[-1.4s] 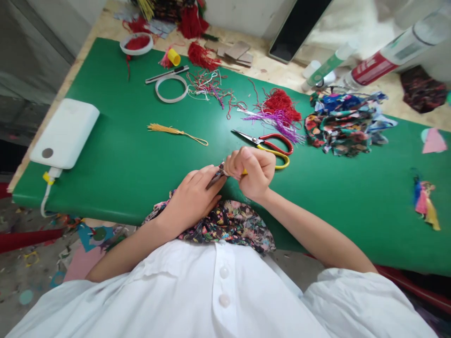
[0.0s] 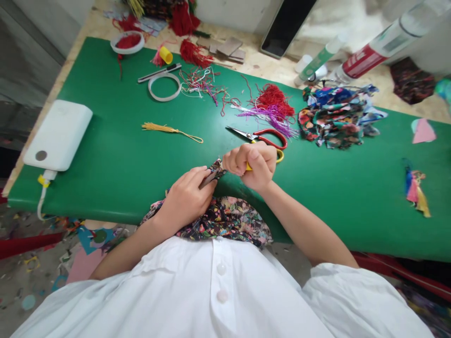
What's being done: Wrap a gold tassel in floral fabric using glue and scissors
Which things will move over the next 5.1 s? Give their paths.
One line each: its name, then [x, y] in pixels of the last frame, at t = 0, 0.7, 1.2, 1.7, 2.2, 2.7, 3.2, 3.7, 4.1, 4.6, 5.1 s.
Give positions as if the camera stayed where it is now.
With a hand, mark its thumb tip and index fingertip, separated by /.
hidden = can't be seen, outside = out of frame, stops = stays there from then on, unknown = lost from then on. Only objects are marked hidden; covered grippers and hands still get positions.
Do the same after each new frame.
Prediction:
yellow glue stick: [237, 166] [228, 161] [224, 157] [243, 156] [232, 161] [228, 158] [224, 163] [235, 152] [236, 158] [227, 167] [230, 170]
right hand: [254, 147]/[245, 172] [240, 134]/[233, 160] [215, 134]/[229, 158] [260, 125]/[256, 156] [234, 136]/[233, 165] [227, 132]/[231, 160] [218, 144]/[230, 165] [267, 104]/[250, 142] [244, 130]/[243, 157] [220, 150]/[236, 171] [232, 151]/[239, 173]

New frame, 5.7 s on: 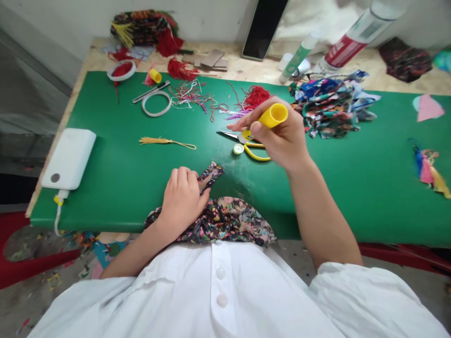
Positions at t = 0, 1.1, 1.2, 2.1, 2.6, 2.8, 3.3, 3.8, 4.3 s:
yellow glue stick: [265, 122] [306, 127] stops
floral fabric-wrapped cardboard piece: [209, 177] [214, 158] [214, 160] [213, 168] [213, 168] [213, 165] [209, 167] [211, 171] [212, 173]
left hand: [204, 187]/[195, 181] [222, 154]/[215, 145] [224, 156]/[217, 148] [228, 164]/[217, 158] [227, 163]/[217, 157] [223, 161]/[217, 156] [222, 144]/[214, 159] [222, 150]/[217, 164] [220, 158]/[220, 173]
right hand: [248, 126]/[249, 126] [295, 133]/[308, 106] [295, 135]/[309, 105] [223, 146]/[218, 152] [224, 146]/[220, 149] [225, 139]/[225, 143] [220, 151]/[230, 163] [213, 151]/[236, 164] [215, 154]/[229, 166]

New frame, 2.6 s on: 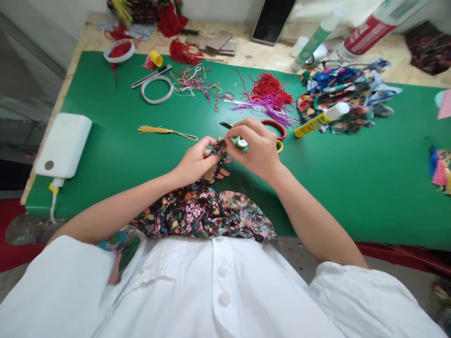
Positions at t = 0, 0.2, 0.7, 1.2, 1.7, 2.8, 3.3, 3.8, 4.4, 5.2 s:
floral fabric-wrapped cardboard piece: [215, 161] [216, 158] [212, 160] [213, 164] [214, 166] [210, 164] [210, 164] [210, 166] [209, 169] [213, 171]
left hand: [231, 156]/[220, 150] [227, 153]/[220, 148] [226, 135]/[217, 151] [226, 142]/[220, 156] [223, 151]/[222, 166] [221, 134]/[223, 164] [224, 140]/[220, 161] [226, 152]/[219, 163] [213, 173]/[217, 164] [214, 177]/[224, 168]
right hand: [228, 137]/[224, 141] [230, 129]/[230, 134] [224, 142]/[234, 156] [217, 141]/[240, 157] [218, 146]/[233, 159] [217, 144]/[225, 161] [213, 148]/[226, 158] [214, 161]/[232, 156] [209, 157]/[231, 160] [205, 153]/[231, 161]

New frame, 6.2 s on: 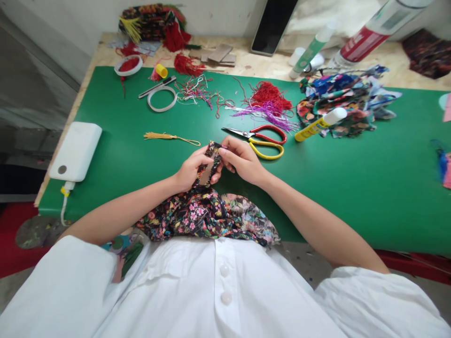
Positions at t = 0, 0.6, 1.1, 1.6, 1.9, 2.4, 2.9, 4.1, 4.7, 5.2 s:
yellow glue stick: [320, 125] [320, 125] [320, 125] [320, 125] [320, 125] [320, 125] [320, 125] [320, 125] [320, 125] [267, 133]
floral fabric-wrapped cardboard piece: [209, 164] [212, 166] [214, 165] [208, 158] [209, 160] [205, 159] [206, 168] [206, 172] [197, 165] [200, 160]
left hand: [216, 159]/[217, 156] [218, 139]/[213, 152] [217, 137]/[220, 145] [217, 137]/[228, 136] [219, 135]/[230, 150] [210, 128]/[222, 155] [217, 141]/[223, 164] [220, 148]/[228, 154] [196, 127]/[216, 141] [193, 117]/[219, 126]
right hand: [218, 149]/[224, 155] [225, 140]/[224, 156] [220, 147]/[228, 157] [220, 147]/[224, 151] [217, 151]/[222, 141] [220, 153]/[222, 138] [219, 154]/[215, 152] [227, 143]/[233, 134] [307, 115]/[346, 89] [260, 134]/[255, 126]

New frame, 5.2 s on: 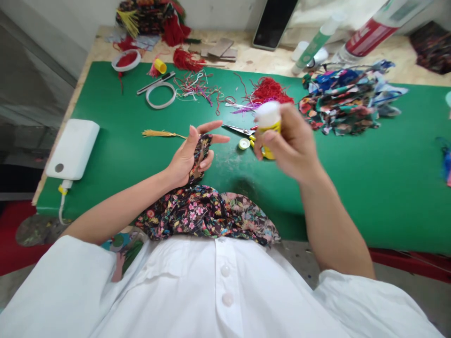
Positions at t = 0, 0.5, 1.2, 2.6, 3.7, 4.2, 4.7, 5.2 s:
yellow glue stick: [268, 131] [226, 159] [228, 162] [257, 137] [259, 110] stops
floral fabric-wrapped cardboard piece: [199, 159] [201, 163] [201, 172] [206, 167] [211, 168] [214, 162] [222, 169] [228, 171]
left hand: [192, 114]/[219, 123] [203, 129]/[223, 126] [215, 137]/[229, 129] [215, 127]/[239, 145] [222, 167]/[227, 150] [228, 150]/[229, 151] [230, 145]/[220, 159] [227, 159]/[224, 159]
right hand: [261, 131]/[256, 123] [212, 164]/[218, 151] [217, 165]/[215, 156] [251, 140]/[241, 131] [258, 115]/[274, 99] [228, 146]/[230, 155] [228, 147]/[234, 161] [227, 146]/[233, 159]

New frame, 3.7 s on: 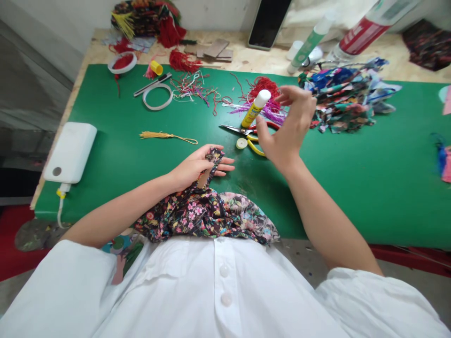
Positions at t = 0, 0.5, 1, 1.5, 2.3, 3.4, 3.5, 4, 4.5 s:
floral fabric-wrapped cardboard piece: [209, 168] [212, 162] [219, 169] [226, 171] stops
left hand: [220, 167]/[224, 150] [225, 150]/[227, 151] [226, 145]/[218, 159] [224, 159]/[221, 159] [215, 163]/[218, 157] [226, 162]/[219, 159] stops
right hand: [255, 115]/[269, 99] [225, 146]/[227, 155] [225, 147]/[231, 160] [224, 146]/[230, 159] [226, 145]/[230, 158] [222, 153]/[230, 164] [222, 152]/[229, 163] [220, 151]/[227, 162] [218, 150]/[232, 165]

